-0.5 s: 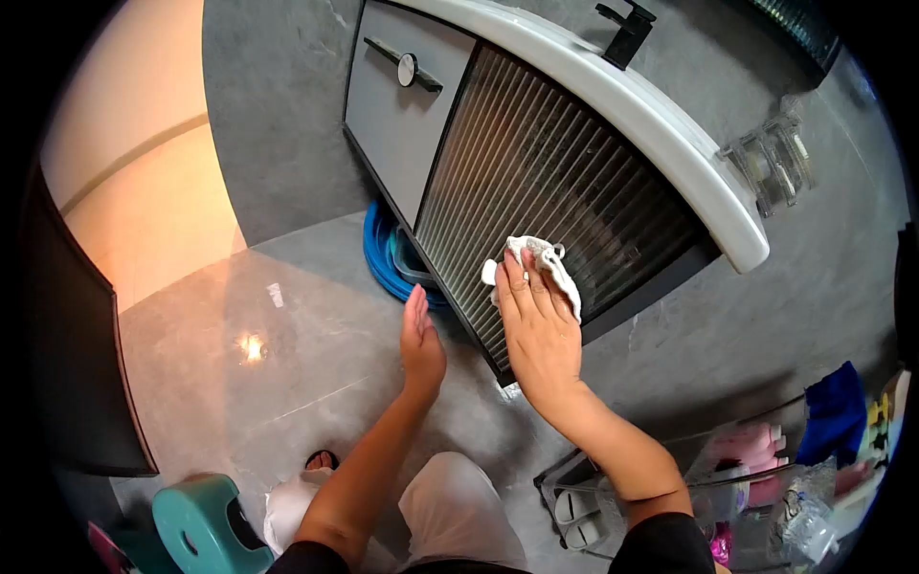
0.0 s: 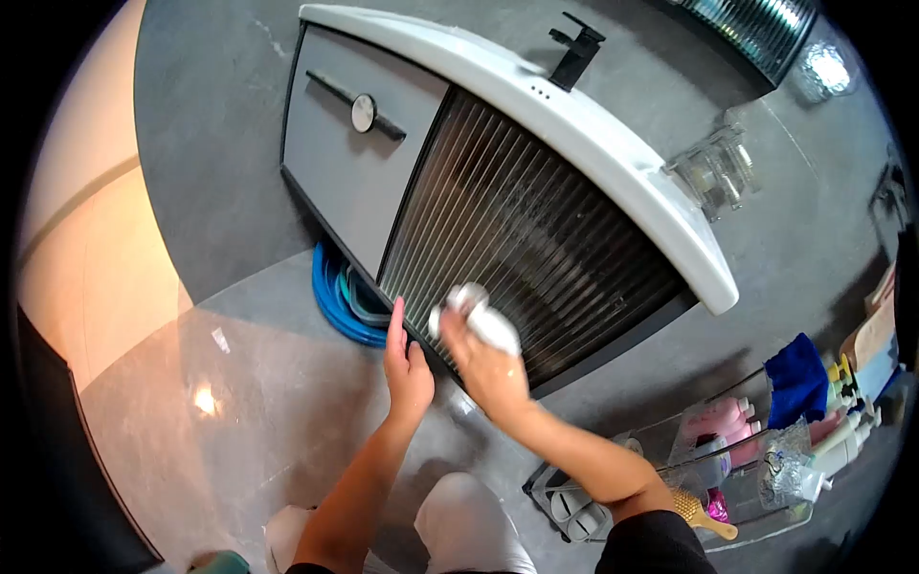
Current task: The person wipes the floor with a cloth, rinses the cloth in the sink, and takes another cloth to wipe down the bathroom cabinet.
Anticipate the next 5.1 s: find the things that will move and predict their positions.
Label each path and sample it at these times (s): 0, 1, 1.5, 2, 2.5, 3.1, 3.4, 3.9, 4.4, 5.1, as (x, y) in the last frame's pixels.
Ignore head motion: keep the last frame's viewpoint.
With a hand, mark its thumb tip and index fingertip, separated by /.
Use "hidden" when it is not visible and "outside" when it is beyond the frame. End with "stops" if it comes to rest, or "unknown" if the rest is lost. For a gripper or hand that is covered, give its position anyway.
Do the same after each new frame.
white cloth: (477, 319) (547, 207) (503, 186) (451, 184) (418, 214) (432, 336) (449, 231) (407, 282) (433, 256) (444, 241)
left hand: (412, 345)/(396, 300) (440, 262)/(440, 204) (407, 225)/(403, 171) (373, 251)/(369, 200) (356, 290)/(351, 246) (374, 303)/(371, 256) (379, 299)/(375, 253) (358, 298)/(351, 250) (398, 270)/(401, 242) (430, 269)/(431, 229)
right hand: (463, 356)/(453, 316) (524, 237)/(518, 178) (482, 214)/(471, 166) (434, 220)/(422, 174) (400, 252)/(393, 202) (426, 359)/(406, 327) (436, 271)/(428, 219) (400, 310)/(383, 274) (411, 293)/(403, 261) (440, 284)/(442, 246)

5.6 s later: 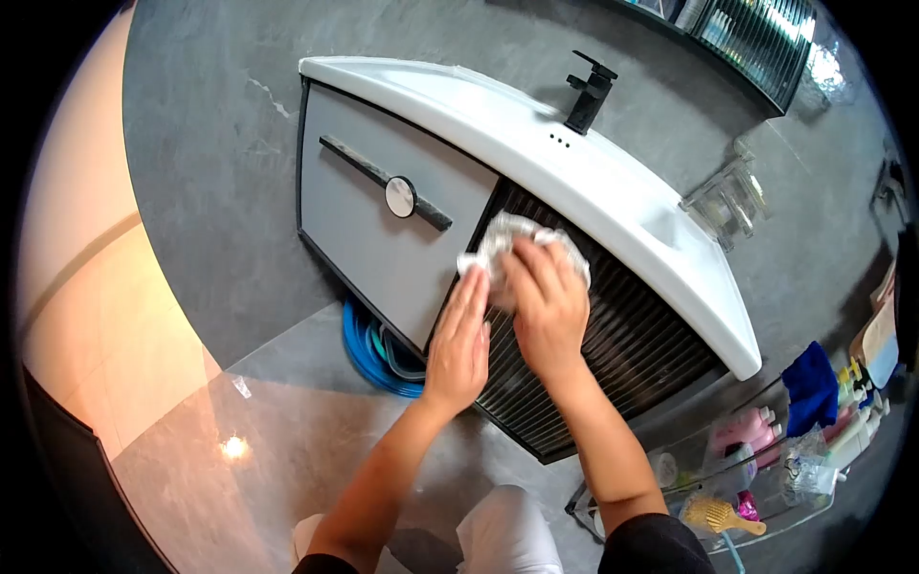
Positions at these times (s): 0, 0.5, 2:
white cloth: (523, 255) (520, 226) (481, 258)
left hand: (482, 326)/(483, 274) (481, 310)/(490, 249) (419, 345)/(414, 295)
right hand: (512, 286)/(514, 253) (506, 257)/(510, 209) (475, 288)/(475, 243)

